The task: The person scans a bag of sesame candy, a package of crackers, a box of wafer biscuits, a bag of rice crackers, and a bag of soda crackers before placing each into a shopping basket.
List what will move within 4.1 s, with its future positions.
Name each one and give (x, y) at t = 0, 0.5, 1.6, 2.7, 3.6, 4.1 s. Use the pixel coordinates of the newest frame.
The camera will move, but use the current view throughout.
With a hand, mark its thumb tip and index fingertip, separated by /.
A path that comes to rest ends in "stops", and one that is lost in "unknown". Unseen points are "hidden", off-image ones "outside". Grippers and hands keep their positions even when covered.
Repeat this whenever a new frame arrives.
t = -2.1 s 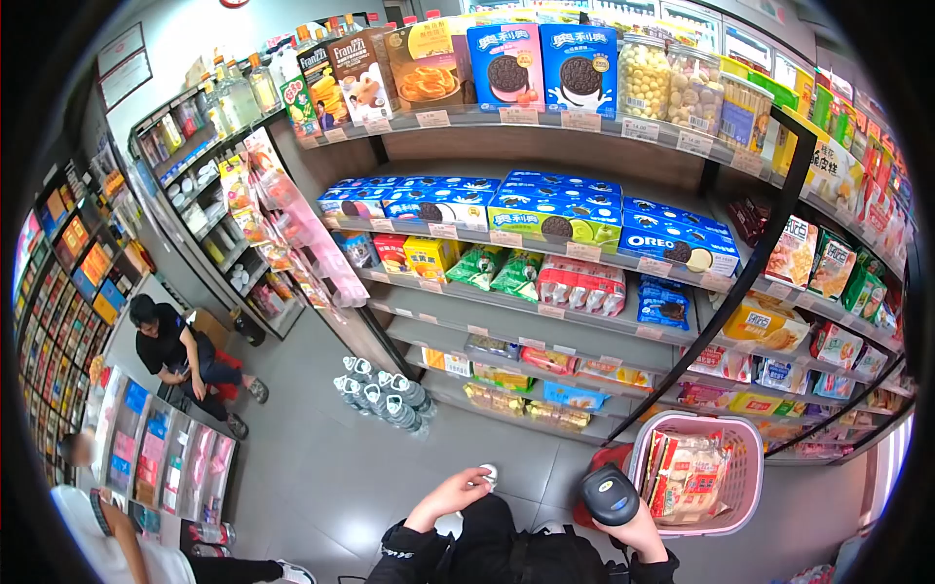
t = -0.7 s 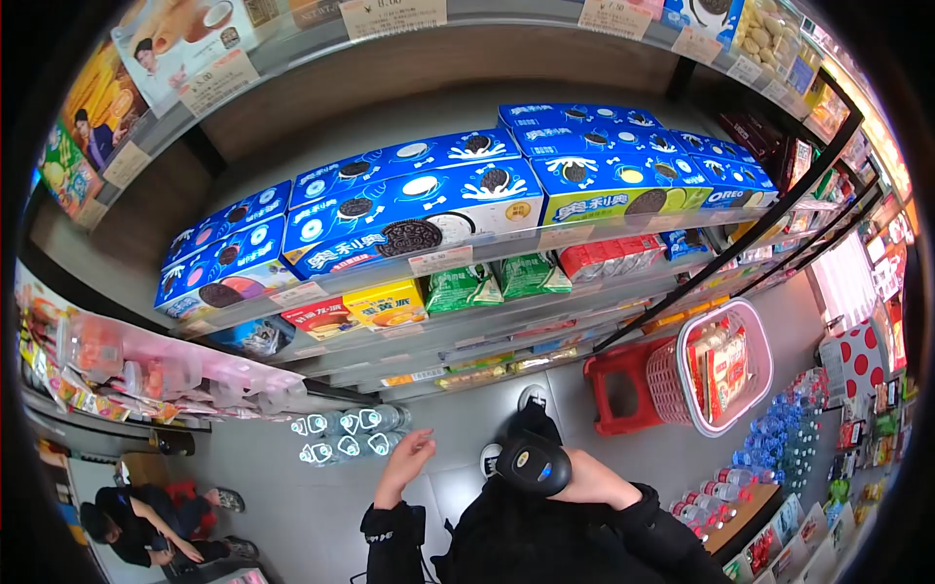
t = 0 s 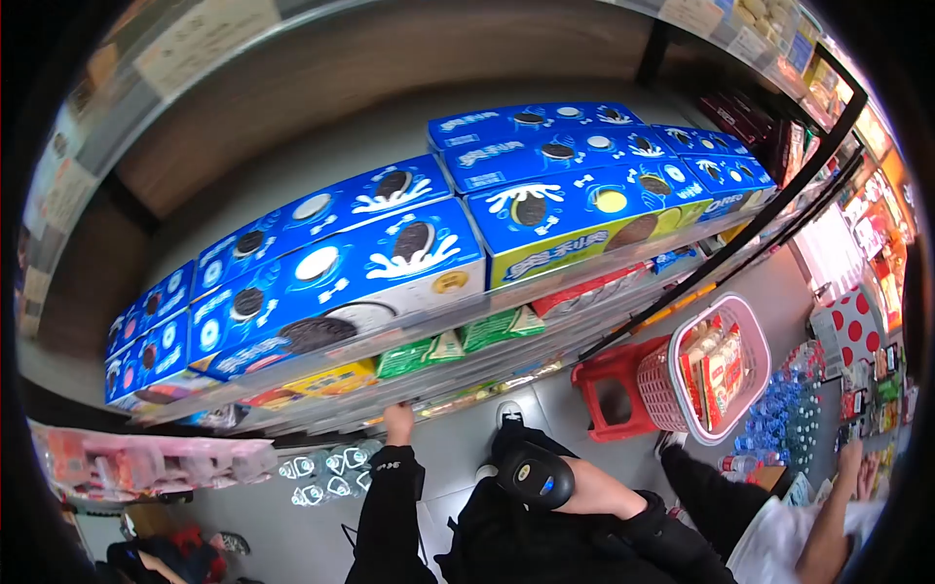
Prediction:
black handheld barcode scanner: (535, 477) (563, 458) (548, 479) (550, 546) (767, 520) (775, 520)
clear bag of sesame candy: hidden hidden (432, 421) (457, 564) (678, 509) (724, 508)
left hand: (406, 402)/(403, 395) (412, 380)/(410, 374) (403, 451)/(402, 437) outside/(426, 562) (652, 532)/(651, 513) (729, 505)/(729, 491)
right hand: (542, 501)/(534, 469) (565, 480)/(560, 446) (557, 506)/(549, 471) (557, 581)/(535, 537) (761, 547)/(758, 515) (778, 538)/(767, 518)

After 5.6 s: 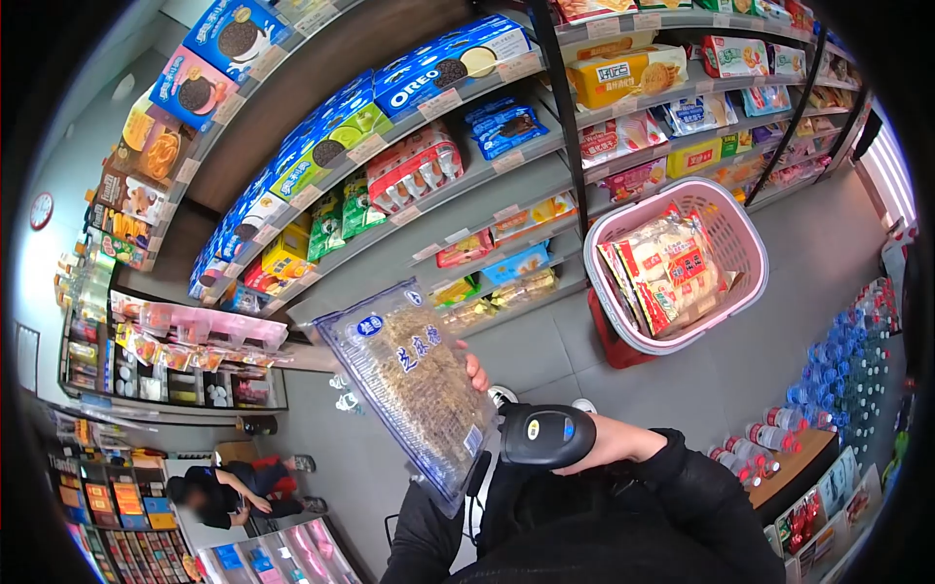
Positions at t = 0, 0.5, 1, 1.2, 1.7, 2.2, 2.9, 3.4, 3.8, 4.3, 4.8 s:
black handheld barcode scanner: (546, 435) (591, 433) (648, 400) (659, 389) (612, 345) (640, 346) (774, 282) (778, 247) (774, 254) (721, 258) (606, 306)
clear bag of sesame candy: (413, 391) (491, 402) (574, 353) (581, 346) (579, 311) (606, 307) (711, 243) (717, 227) (717, 230) (725, 239) (725, 239)
left hand: (420, 369)/(461, 341) (478, 365)/(499, 361) (526, 354)/(537, 344) (533, 350)/(542, 337) (521, 297)/(529, 289) (551, 293)/(570, 271) (705, 209)/(694, 206) (712, 196)/(707, 196) (705, 190)/(704, 192) (624, 250)/(632, 246) (499, 312)/(509, 310)
right hand: (557, 473)/(543, 443) (587, 473)/(570, 414) (633, 438)/(636, 383) (635, 428)/(644, 372) (589, 379)/(611, 333) (611, 371)/(639, 340) (766, 301)/(762, 280) (775, 257)/(769, 254) (770, 263)/(766, 259) (711, 282)/(708, 265) (589, 336)/(604, 311)

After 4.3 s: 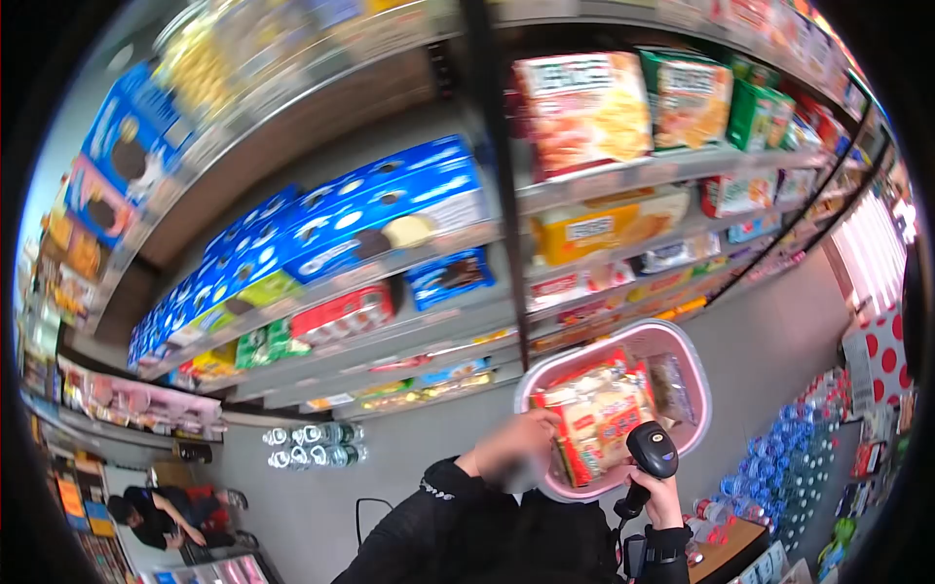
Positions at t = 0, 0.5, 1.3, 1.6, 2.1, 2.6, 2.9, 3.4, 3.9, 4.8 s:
black handheld barcode scanner: (652, 451) (520, 486) (522, 568) outside (486, 573) (404, 481) (408, 467) (440, 492) (422, 482) (339, 451)
red package of crackers: (397, 359) (397, 359) (397, 359) (397, 359) (397, 359) hidden hidden hidden hidden (321, 442)
left hand: (551, 432)/(562, 421) (418, 462)/(429, 456) (405, 513)/(417, 502) (384, 538)/(394, 527) (354, 510)/(362, 499) (330, 416)/(337, 411) (362, 380)/(367, 379) (400, 371)/(401, 369) (378, 379)/(378, 376) (303, 437)/(316, 431)
right hand: (633, 476)/(637, 453) (498, 513)/(518, 486) outside/(520, 565) outside outside/(484, 571) (389, 503)/(404, 484) (390, 487)/(408, 470) (415, 505)/(437, 493) (400, 497)/(423, 482) (331, 476)/(341, 450)

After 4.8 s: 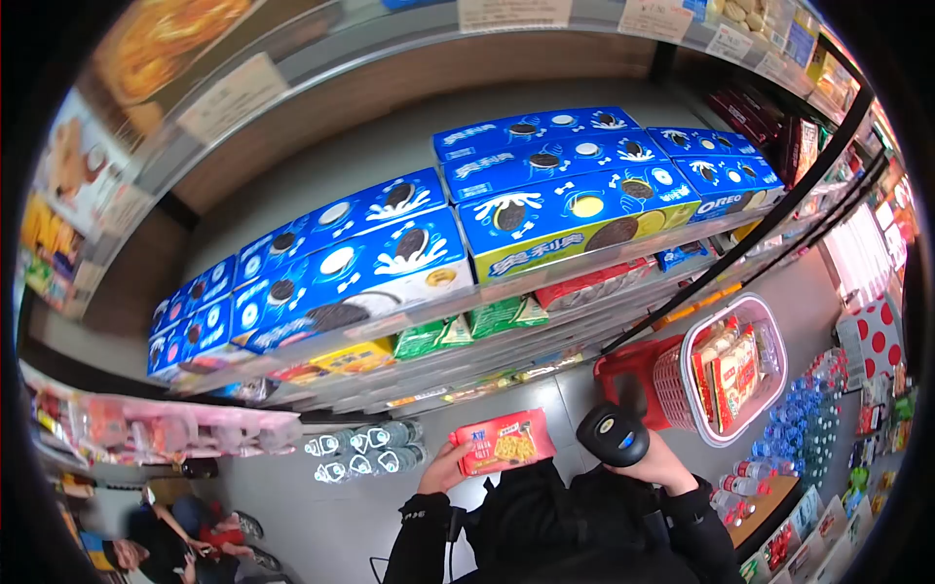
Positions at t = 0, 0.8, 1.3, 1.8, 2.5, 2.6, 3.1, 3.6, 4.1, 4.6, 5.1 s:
black handheld barcode scanner: (612, 434) (732, 532) (740, 565) (730, 568) (720, 559) (717, 559) (727, 551) (744, 532) (737, 515) (746, 509) (737, 538)
red package of crackers: (503, 442) (681, 572) outside outside outside (705, 582) (701, 555) outside (713, 554) (716, 532) (723, 573)
left hand: (470, 442)/(478, 431) (618, 515)/(652, 495) (692, 533)/(715, 523) (684, 568)/(701, 558) (627, 547)/(644, 524) (621, 543)/(640, 522) (617, 541)/(608, 517) (673, 578)/(647, 560) (658, 540)/(645, 516) (649, 522)/(649, 507) (647, 551)/(659, 546)
right hand: (609, 467)/(609, 433) (719, 563)/(720, 525) outside/(737, 558) outside/(726, 569) (718, 581)/(718, 559) (715, 579)/(716, 556) (719, 575)/(722, 547) (728, 561)/(733, 522) (727, 546)/(725, 517) (732, 539)/(736, 506) (728, 567)/(733, 529)

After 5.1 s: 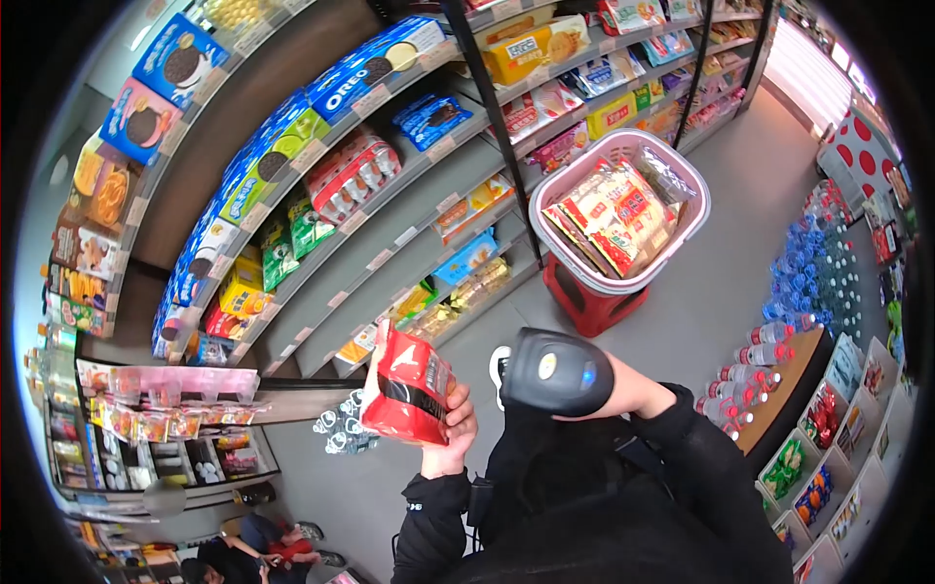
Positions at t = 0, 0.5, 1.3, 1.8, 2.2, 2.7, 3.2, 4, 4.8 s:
black handheld barcode scanner: (557, 374) (532, 392) (575, 368) (534, 292) (477, 254) (614, 246) (733, 242) (740, 261) (580, 208)
red package of crackers: (408, 387) (414, 392) (456, 358) (478, 312) (449, 290) (565, 256) (654, 195) (666, 186) (664, 187)
left hand: (420, 390)/(441, 386) (431, 381)/(451, 363) (441, 357)/(465, 357) (435, 300)/(439, 289) (405, 271)/(410, 263) (542, 222)/(539, 211) (650, 163)/(645, 160) (649, 160)/(632, 144) (443, 270)/(446, 266)
right hand: (560, 422)/(542, 360) (551, 434)/(528, 392) (579, 414)/(562, 360) (524, 331)/(526, 280) (463, 282)/(476, 248) (594, 271)/(615, 238) (726, 261)/(727, 239) (732, 287)/(733, 268) (580, 238)/(573, 208)

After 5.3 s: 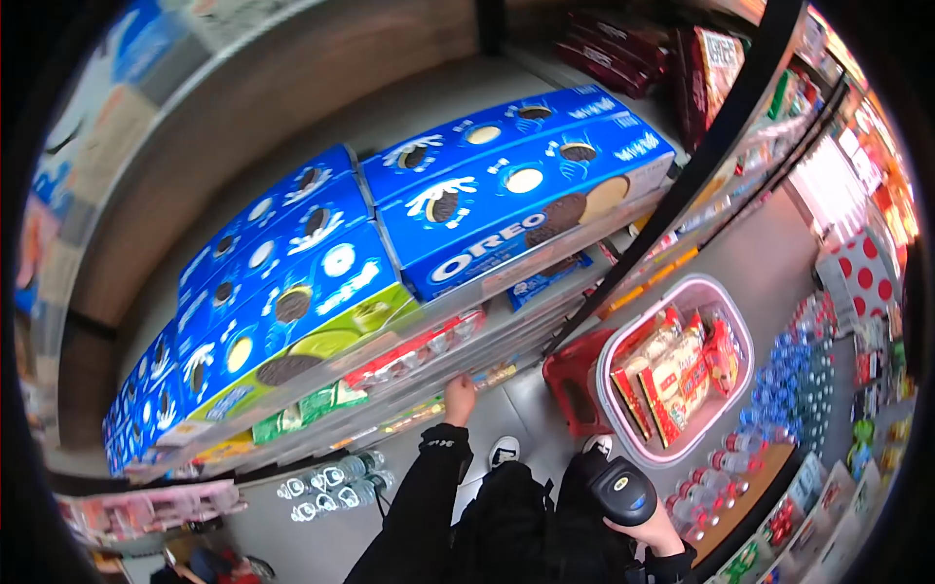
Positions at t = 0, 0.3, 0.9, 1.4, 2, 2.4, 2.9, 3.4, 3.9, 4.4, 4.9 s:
black handheld barcode scanner: (624, 491) (617, 509) (615, 520) (593, 504) (633, 491) (758, 472) (790, 484) (780, 489) (772, 482) (782, 529) (747, 546)
orange and white wafer biscuit pack: hidden hidden (505, 355) (443, 419) (500, 508) (663, 511) (727, 529) (729, 542) (721, 552) (669, 540) outside
left hand: (471, 377)/(471, 376) (476, 357)/(471, 355) (467, 353)/(471, 347) (402, 431)/(403, 417) (419, 514)/(420, 483) (545, 510)/(553, 492) (622, 545)/(618, 513) (649, 578)/(634, 543) outside/(650, 568) (586, 527)/(594, 509) (643, 534)/(663, 536)
right hand: (605, 521)/(619, 479) (596, 533)/(614, 499) (592, 541)/(616, 507) (573, 533)/(590, 493) (622, 533)/(624, 473) (739, 514)/(743, 467) (774, 518)/(778, 482) (763, 525)/(772, 477) (762, 513)/(756, 485) (766, 559)/(760, 533) (747, 565)/(741, 548)

